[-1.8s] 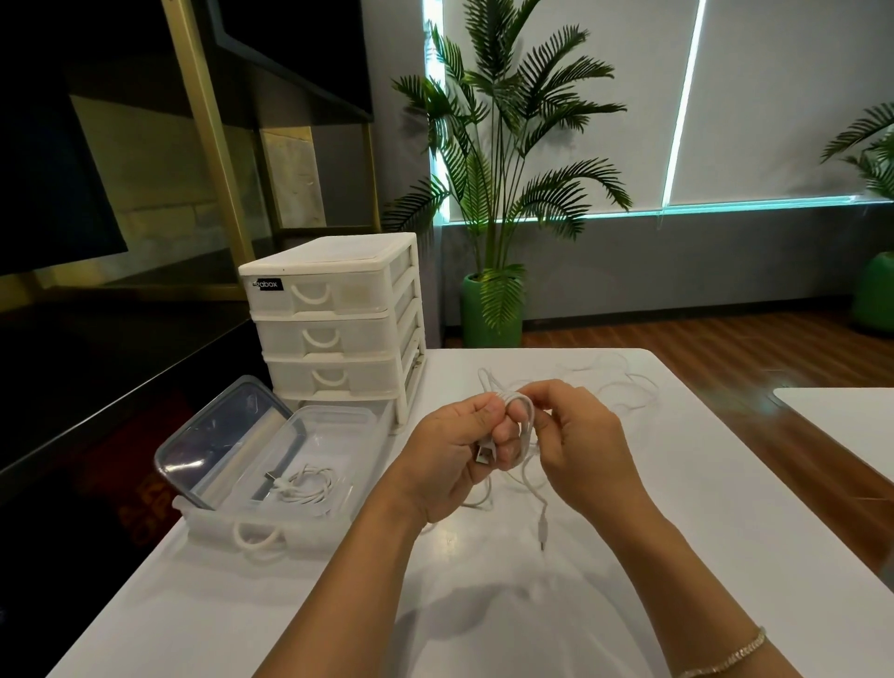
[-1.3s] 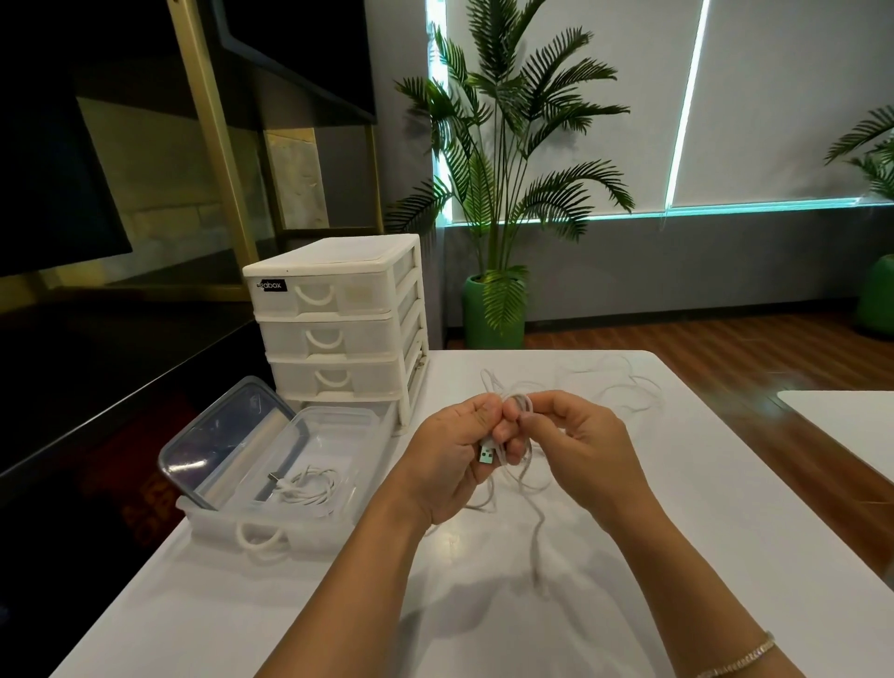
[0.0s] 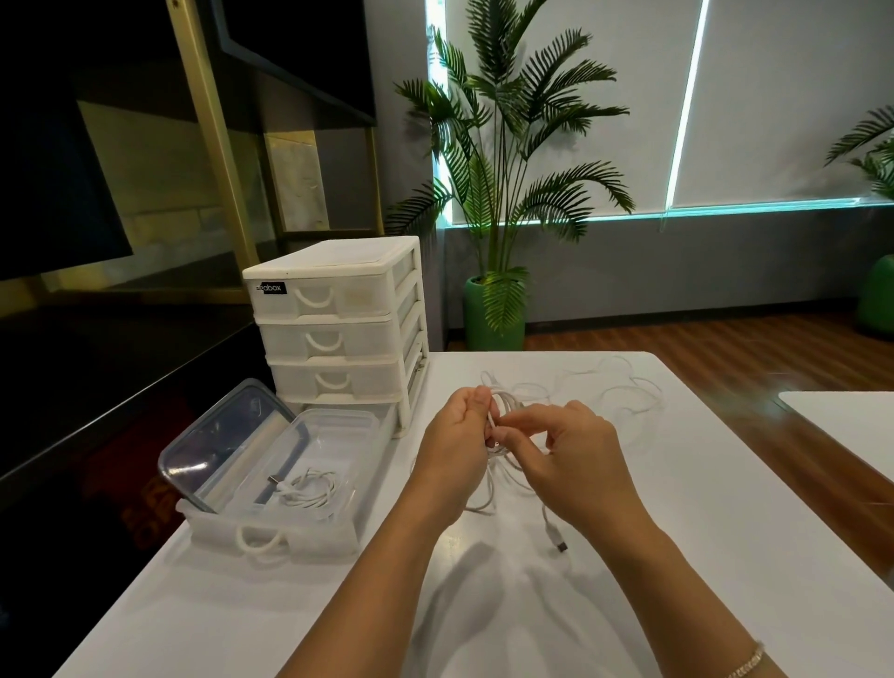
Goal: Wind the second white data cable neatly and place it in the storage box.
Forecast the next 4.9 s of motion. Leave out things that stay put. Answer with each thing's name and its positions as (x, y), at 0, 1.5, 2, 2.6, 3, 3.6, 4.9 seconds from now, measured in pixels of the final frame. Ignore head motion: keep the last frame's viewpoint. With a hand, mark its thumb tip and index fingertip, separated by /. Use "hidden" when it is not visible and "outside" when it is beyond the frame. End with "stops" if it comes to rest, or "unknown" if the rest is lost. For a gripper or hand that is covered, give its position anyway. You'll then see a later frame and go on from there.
white data cable: (503, 426) (508, 444) (489, 428) (501, 426) (507, 424) (504, 421) (511, 454)
left hand: (480, 380)/(501, 412) (539, 439)/(537, 407) (509, 396)/(512, 393) (509, 405)/(505, 407) (523, 411)/(525, 406) (504, 402)/(504, 377) (520, 425)/(525, 406)
right hand: (491, 421)/(488, 411) (578, 368)/(571, 403) (517, 397)/(519, 408) (498, 413)/(504, 422) (517, 405)/(516, 406) (539, 391)/(521, 424) (524, 391)/(517, 414)

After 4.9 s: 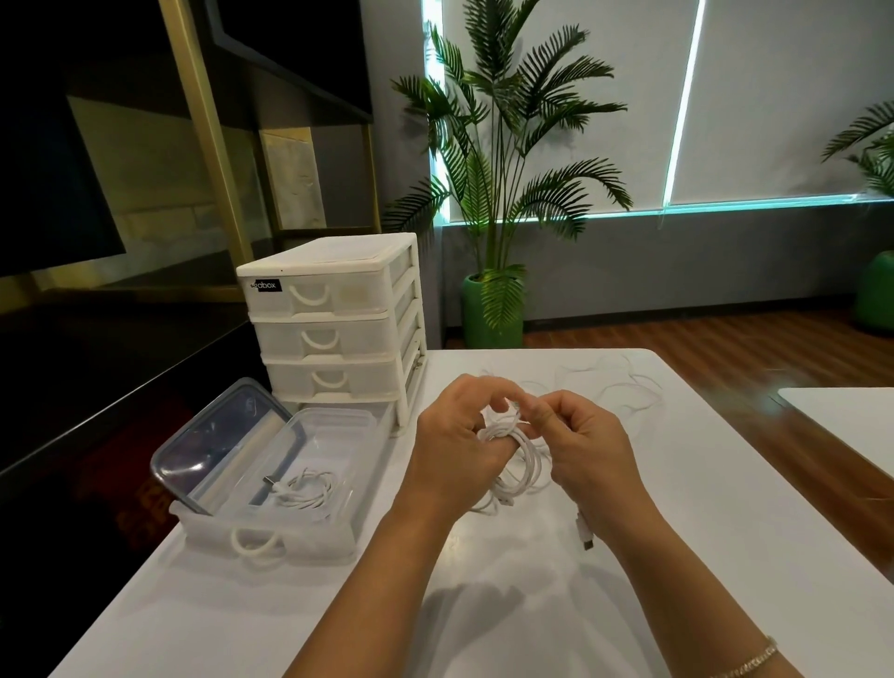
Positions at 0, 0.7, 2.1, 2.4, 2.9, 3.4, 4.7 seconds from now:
white data cable: (511, 453) (486, 431) (500, 421) (502, 418) (491, 417) (484, 427) (483, 424)
left hand: (520, 423)/(525, 405) (469, 400)/(468, 413) (502, 396)/(496, 393) (494, 391)/(494, 397) (485, 393)/(486, 399) (459, 398)/(471, 397) (484, 397)/(488, 385)
right hand: (524, 389)/(517, 412) (487, 409)/(494, 403) (519, 398)/(516, 429) (521, 389)/(507, 428) (509, 397)/(504, 434) (500, 409)/(481, 430) (495, 402)/(503, 379)

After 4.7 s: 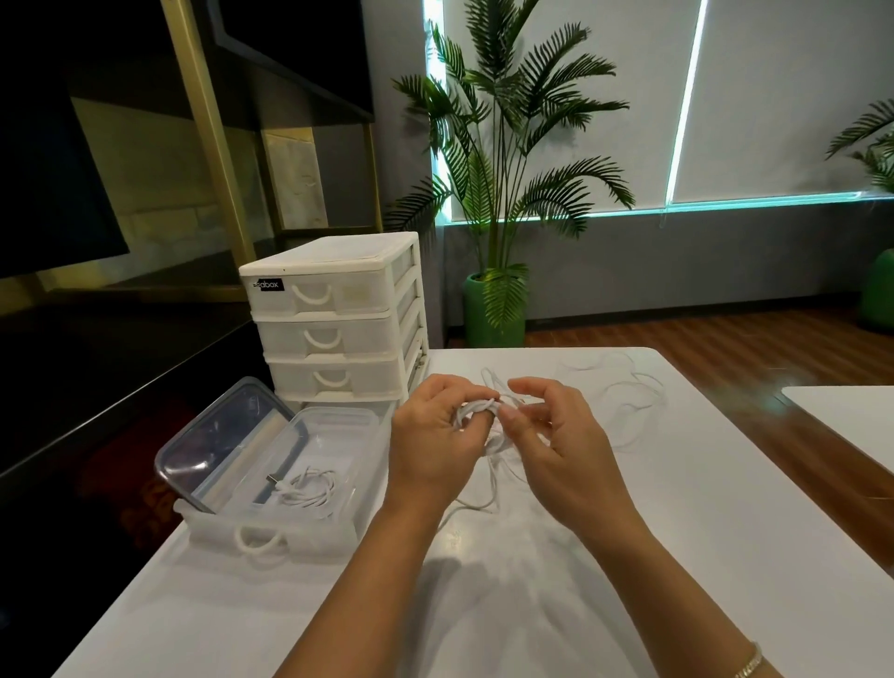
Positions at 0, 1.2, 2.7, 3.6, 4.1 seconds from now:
white data cable: (485, 422) (502, 424) (505, 424) (512, 448) (489, 425)
left hand: (486, 396)/(490, 383) (512, 397)/(511, 397) (504, 405)/(495, 403) (521, 424)/(529, 389) (491, 397)/(490, 394)
right hand: (497, 401)/(505, 378) (518, 414)/(500, 414) (517, 397)/(506, 428) (524, 391)/(528, 406) (522, 383)/(540, 370)

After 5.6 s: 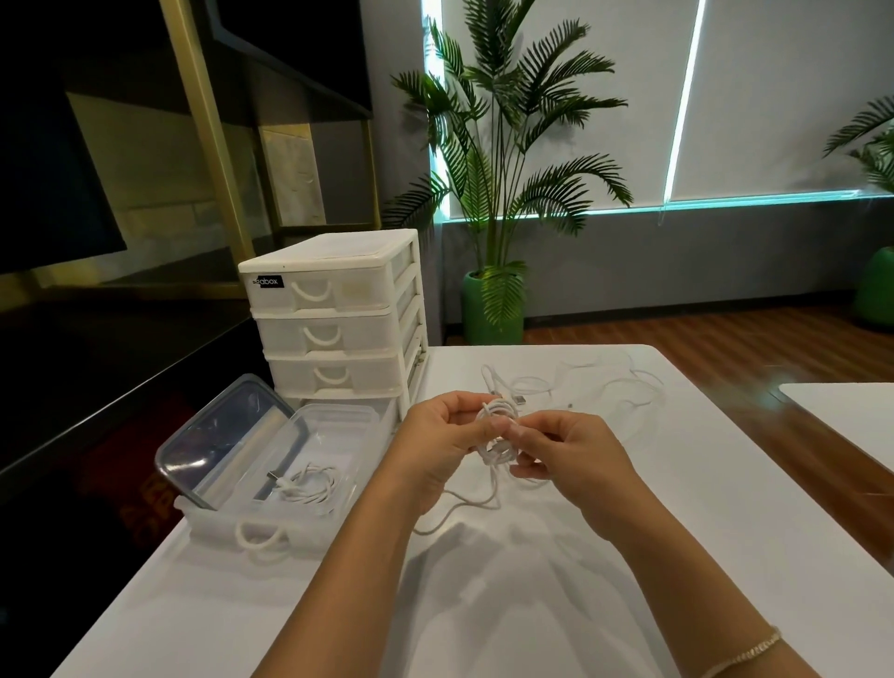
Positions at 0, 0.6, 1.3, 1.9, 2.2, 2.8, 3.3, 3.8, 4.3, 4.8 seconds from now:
white data cable: (497, 429) (494, 443) (492, 439) (492, 432) (499, 427) (503, 431) (501, 426) (501, 418) (504, 419) (436, 416)
left hand: (510, 417)/(506, 400) (509, 422)/(512, 418) (518, 425)/(510, 419) (519, 409)/(515, 402) (518, 402)/(510, 408) (524, 422)/(511, 395) (522, 415)/(503, 394) (526, 412)/(497, 382) (495, 376)/(503, 384) (397, 376)/(394, 370)
right hand: (502, 422)/(497, 434) (518, 410)/(517, 424) (513, 411)/(502, 404) (493, 426)/(515, 372) (503, 411)/(522, 358) (517, 401)/(521, 363) (505, 426)/(515, 364) (507, 414)/(522, 375) (511, 411)/(524, 384) (439, 413)/(451, 385)

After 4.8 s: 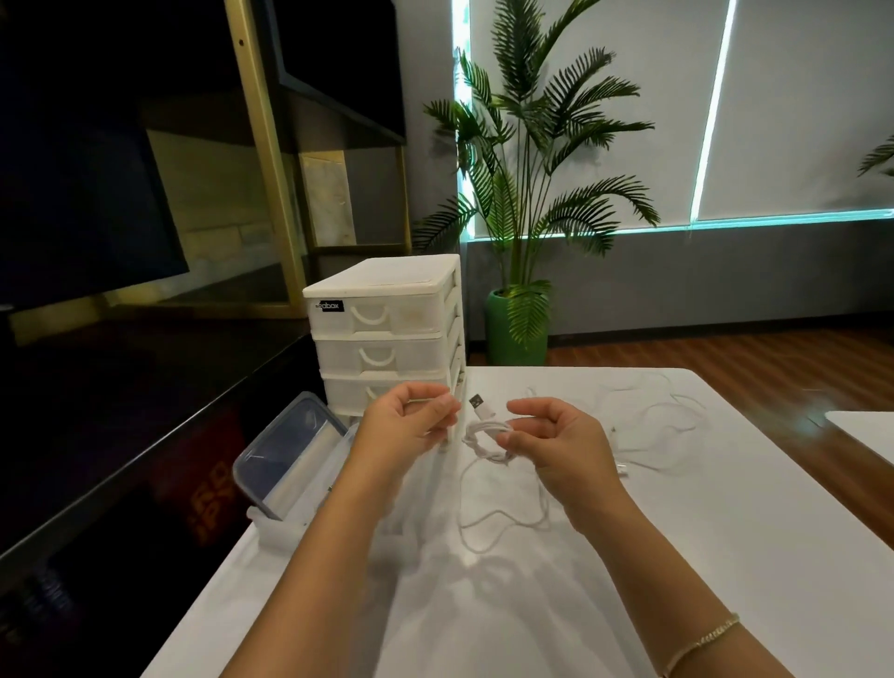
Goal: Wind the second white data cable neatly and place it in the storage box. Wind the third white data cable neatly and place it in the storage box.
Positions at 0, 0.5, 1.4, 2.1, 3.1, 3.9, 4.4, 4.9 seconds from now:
white data cable: (489, 438) (368, 445) (375, 468) stops
white data cable: (528, 510) (528, 510) (528, 510) (528, 510) (538, 458) (543, 404) (576, 315) (609, 320)
left hand: (453, 399)/(450, 393) (345, 398)/(345, 392) (363, 400)/(363, 398) (506, 414)/(505, 411) (507, 414)/(523, 413) (550, 340)/(584, 345) (511, 366)/(527, 371) (523, 375)/(535, 351)
right hand: (493, 435)/(504, 409) (373, 432)/(368, 398) (390, 437)/(376, 438) (570, 436)/(558, 423) (571, 471)/(571, 451) (529, 368)/(533, 349) (555, 280)/(553, 266) (587, 275)/(584, 270)

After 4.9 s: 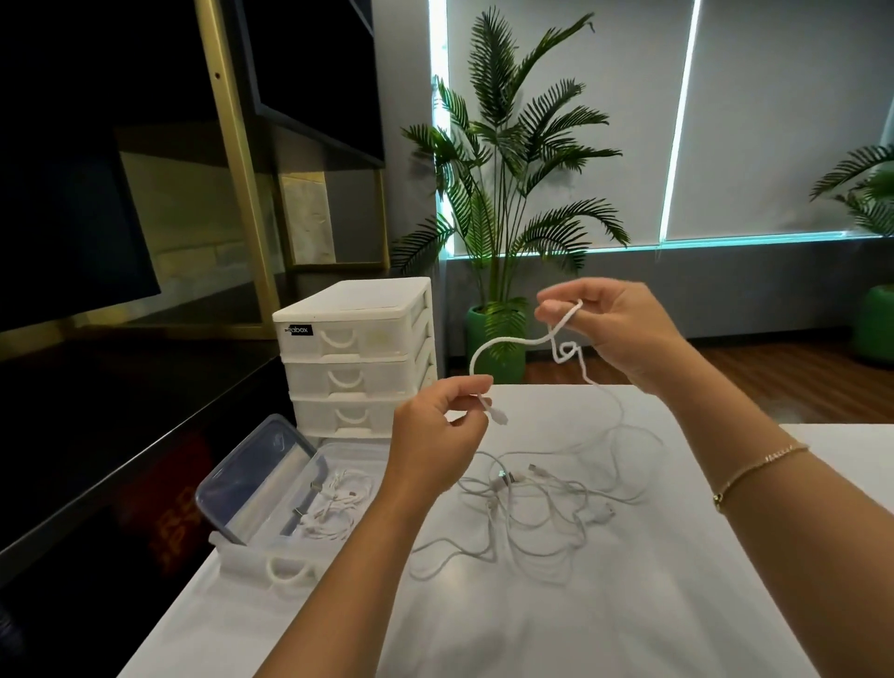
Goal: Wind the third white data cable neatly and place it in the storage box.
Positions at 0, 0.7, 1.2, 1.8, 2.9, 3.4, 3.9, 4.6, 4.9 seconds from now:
white data cable: (559, 347) (526, 454) (519, 438) (499, 422) (502, 480) (482, 443) (475, 442) stops
white USB cable: (594, 489) (594, 495) (604, 398) (581, 335) (592, 320) (549, 416) (524, 446) (487, 415) (543, 428)
left hand: (482, 398)/(494, 375) (479, 430)/(482, 407) (457, 419)/(455, 396) (435, 408)/(431, 387) (468, 465)/(440, 454) (430, 419)/(436, 432) (425, 415)/(431, 427) (413, 410)/(420, 421) (405, 408)/(413, 420)
right hand: (538, 305)/(536, 301) (617, 484)/(596, 469) (608, 408)/(600, 405) (583, 312)/(581, 308) (599, 305)/(595, 297) (568, 418)/(574, 424) (528, 414)/(539, 380) (486, 405)/(487, 410) (516, 405)/(514, 414)

